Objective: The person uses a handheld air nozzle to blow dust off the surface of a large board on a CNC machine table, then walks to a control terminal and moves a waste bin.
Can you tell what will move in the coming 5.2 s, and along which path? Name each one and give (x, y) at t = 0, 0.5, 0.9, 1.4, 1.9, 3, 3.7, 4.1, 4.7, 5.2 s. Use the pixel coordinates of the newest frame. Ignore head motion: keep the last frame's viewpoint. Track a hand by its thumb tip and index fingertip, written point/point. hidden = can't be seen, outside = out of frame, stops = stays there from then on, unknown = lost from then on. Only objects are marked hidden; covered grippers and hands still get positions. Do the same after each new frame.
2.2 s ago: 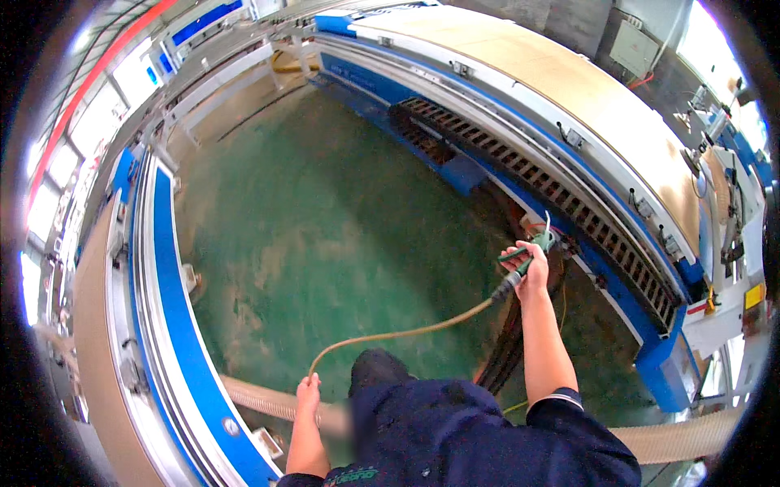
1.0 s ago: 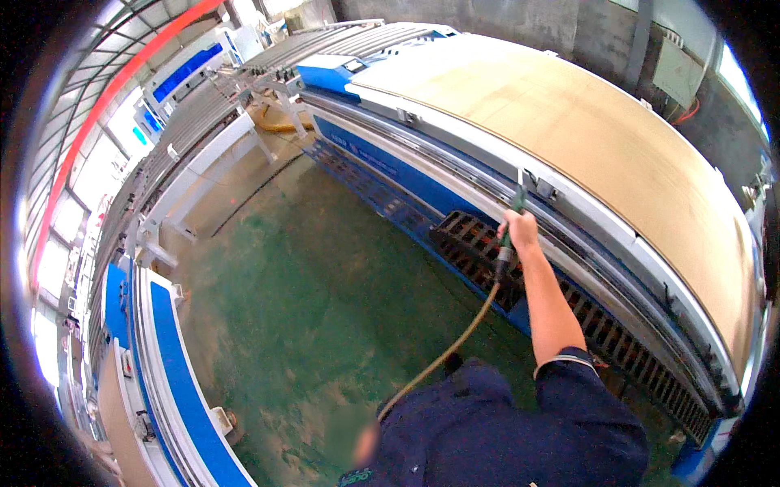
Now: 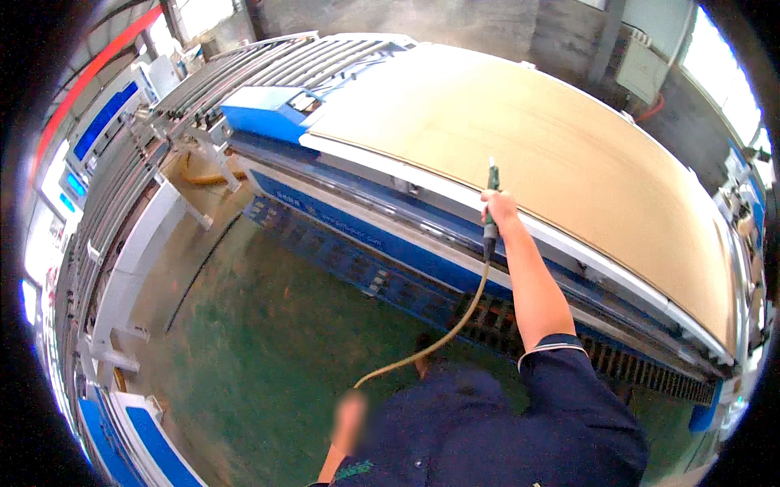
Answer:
green air blow gun: (491, 205) (432, 182) (453, 173) (463, 182) (515, 213) (548, 200) (554, 190) (638, 265) (690, 315) (710, 344)
yellowish air hose: (439, 345) (419, 310) (412, 285) (399, 299) (420, 314) (460, 301) (495, 328) (540, 351) (606, 381) (629, 404)
left hand: (359, 400)/(361, 399) (354, 369)/(356, 368) (334, 332)/(336, 331) (317, 309)/(319, 308) (327, 328)/(331, 325) (363, 322)/(362, 320) (407, 339)/(407, 336) (438, 343)/(439, 343) (473, 369)/(469, 368) (506, 385)/(500, 381)
right hand: (483, 194)/(484, 202) (423, 179)/(428, 185) (449, 170)/(451, 180) (457, 180)/(460, 189) (507, 207)/(510, 217) (544, 193)/(547, 201) (557, 193)/(559, 197) (636, 261)/(638, 268) (691, 312)/(689, 319) (712, 341)/(708, 348)

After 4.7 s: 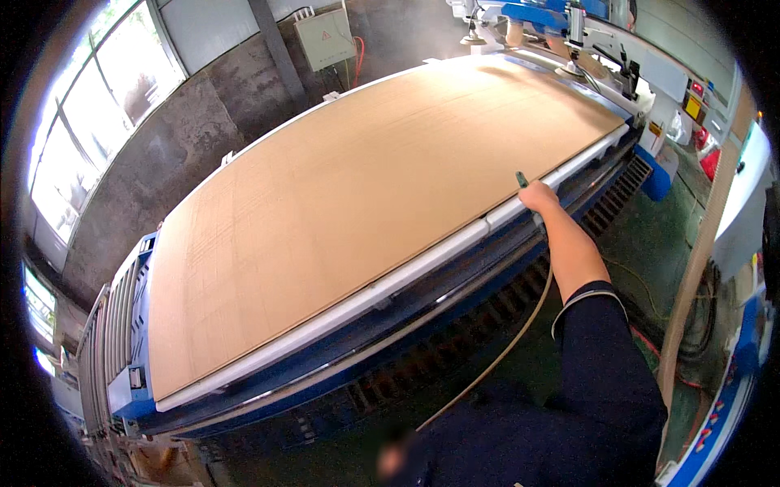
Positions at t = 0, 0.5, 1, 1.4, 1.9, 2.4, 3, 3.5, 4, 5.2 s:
green air blow gun: (529, 194) (585, 180) (618, 179) (593, 234) (549, 279) (436, 407) (596, 265) (580, 331) (684, 215) (698, 177)
yellowish air hose: (506, 351) (553, 341) (573, 306) (607, 350) (595, 356) (558, 397) (575, 389) (574, 393) (642, 310) (683, 249)
left hand: (400, 443)/(399, 443) (430, 435)/(423, 435) (449, 431)/(444, 435) (509, 402)/(504, 401) (522, 402)/(516, 407) (518, 461)/(515, 464) (497, 458)/(492, 460) (497, 437)/(489, 440) (537, 395)/(532, 396) (606, 276)/(608, 274)
right hand: (526, 193)/(534, 196) (583, 179)/(587, 184) (615, 174)/(615, 181) (590, 234)/(587, 235) (550, 286)/(545, 282) (439, 413)/(432, 403) (589, 260)/(592, 268) (584, 337)/(580, 332) (682, 209)/(682, 216) (695, 170)/(694, 173)

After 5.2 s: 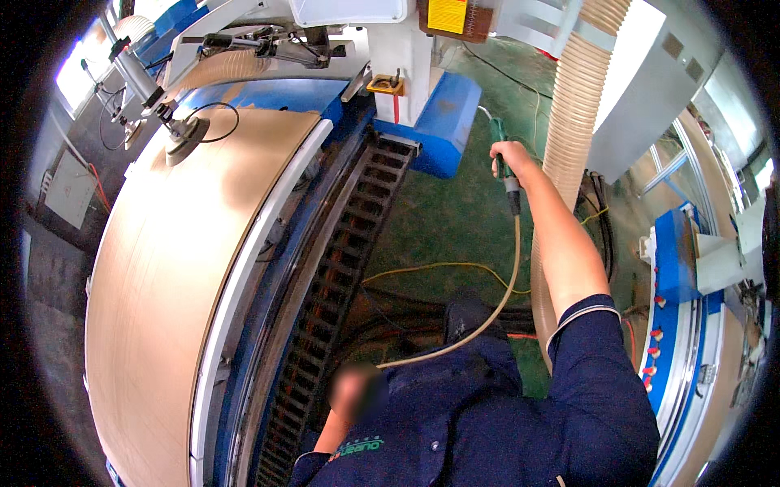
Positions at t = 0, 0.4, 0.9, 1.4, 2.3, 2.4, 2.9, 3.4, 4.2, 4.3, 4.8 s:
green air blow gun: (505, 158) (434, 161) (399, 123) (361, 117) (342, 121) (341, 120) (335, 118) (330, 118) (321, 116) (322, 114) (317, 110)
yellowish air hose: (483, 328) (479, 278) (449, 258) (441, 265) (425, 254) (425, 255) (421, 254) (418, 255) (418, 252) stops
left hand: (368, 385)/(373, 376) (392, 369)/(390, 365) (404, 354)/(402, 355) (398, 367)/(402, 370) stops
right hand: (493, 148)/(492, 154) (427, 163)/(430, 167) (392, 124)/(396, 128) (353, 119)/(355, 124) (332, 122)/(336, 125) (330, 121)/(335, 124) (326, 119)/(332, 124) (320, 119)/(325, 123) (312, 118)/(317, 122) stops

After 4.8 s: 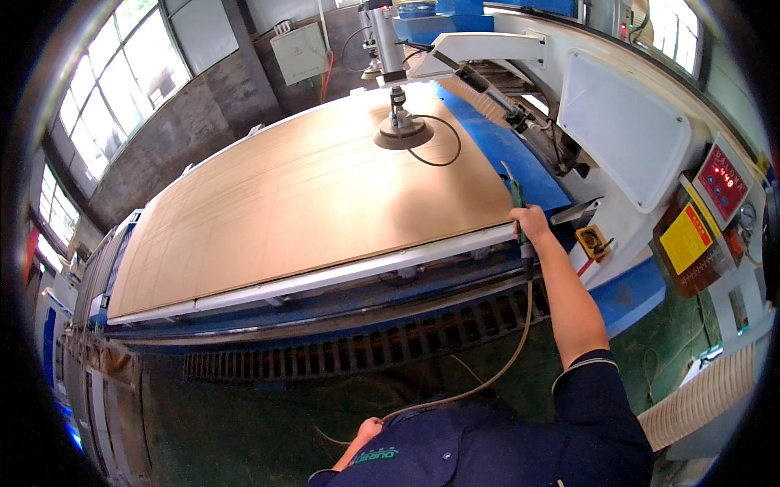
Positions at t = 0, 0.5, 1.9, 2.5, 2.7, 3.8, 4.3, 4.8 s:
green air blow gun: (520, 217) (522, 214) (525, 210) (534, 210) (529, 217) (567, 275) stops
yellowish air hose: (480, 387) (486, 383) (493, 374) (493, 366) (494, 378) (496, 387) (499, 384) (495, 390)
left hand: (383, 423)/(380, 425) (384, 426)/(381, 425) (394, 430)/(387, 428) (395, 428)/(388, 428) (395, 428)/(388, 428) (380, 421)/(382, 424) (396, 447)/(391, 448) (406, 450)/(398, 452)
right hand: (512, 213)/(514, 219) (514, 209)/(516, 217) (515, 206)/(517, 213) (522, 200)/(524, 207) (519, 210)/(522, 218) (562, 266)/(560, 271) (567, 261)/(565, 264) (566, 260)/(565, 262)

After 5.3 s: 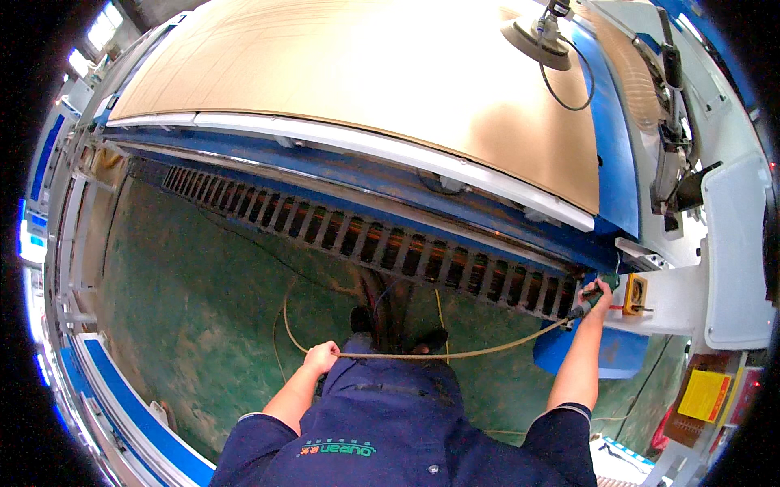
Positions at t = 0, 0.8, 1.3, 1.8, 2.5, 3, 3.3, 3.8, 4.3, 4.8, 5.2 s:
green air blow gun: (596, 293) (585, 289) (584, 283) (578, 285) (559, 309) (560, 309) (567, 307) (573, 302) (572, 300) (569, 292) (567, 291)
yellowish air hose: (463, 354) (450, 350) (445, 343) (437, 362) (413, 351) (437, 387) (444, 403) (454, 401) (463, 397) stops
left hand: (340, 358)/(335, 354) (321, 343)/(319, 340) (323, 334)/(318, 331) (318, 338)/(319, 335) (257, 308)/(260, 306) (316, 336)/(316, 330) (329, 351)/(326, 347) (332, 355)/(330, 349) (343, 361)/(340, 354) (347, 360)/(343, 355) (349, 360)/(346, 355)
right hand: (601, 280)/(598, 280) (589, 278)/(584, 280) (594, 272)/(586, 273) (585, 276)/(576, 275) (571, 301)/(556, 305) (562, 305)/(554, 309) (569, 303)/(563, 306) (576, 299)/(570, 304) (578, 295)/(571, 301) (580, 288)/(571, 284) (579, 287)/(572, 281)

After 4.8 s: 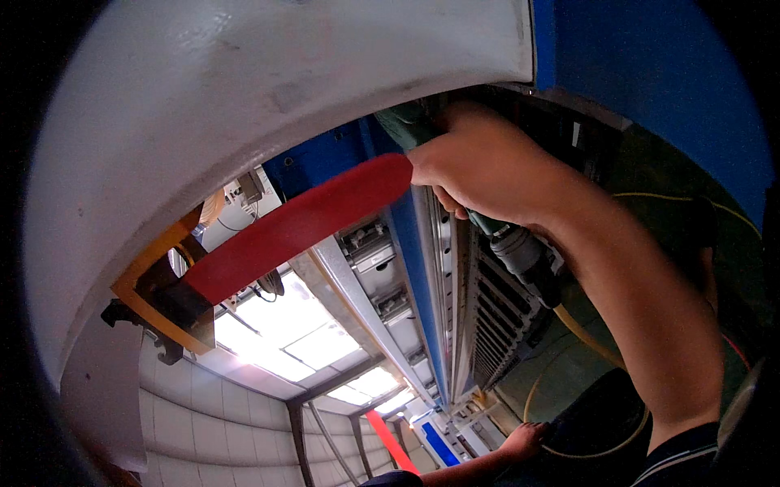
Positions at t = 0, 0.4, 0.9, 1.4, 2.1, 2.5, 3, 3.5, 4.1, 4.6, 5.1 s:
green air blow gun: (453, 183) (456, 182) (455, 183) (452, 185) (458, 197) (463, 208) stops
right hand: (411, 173)/(423, 193) (413, 169)/(418, 188) (408, 172)/(419, 186) (400, 171)/(404, 185) (397, 163)/(402, 178) (391, 162)/(395, 171) (394, 159)/(395, 175) (397, 168)/(390, 175) (401, 167)/(400, 171) (394, 164)/(399, 175) (397, 171)/(395, 175)

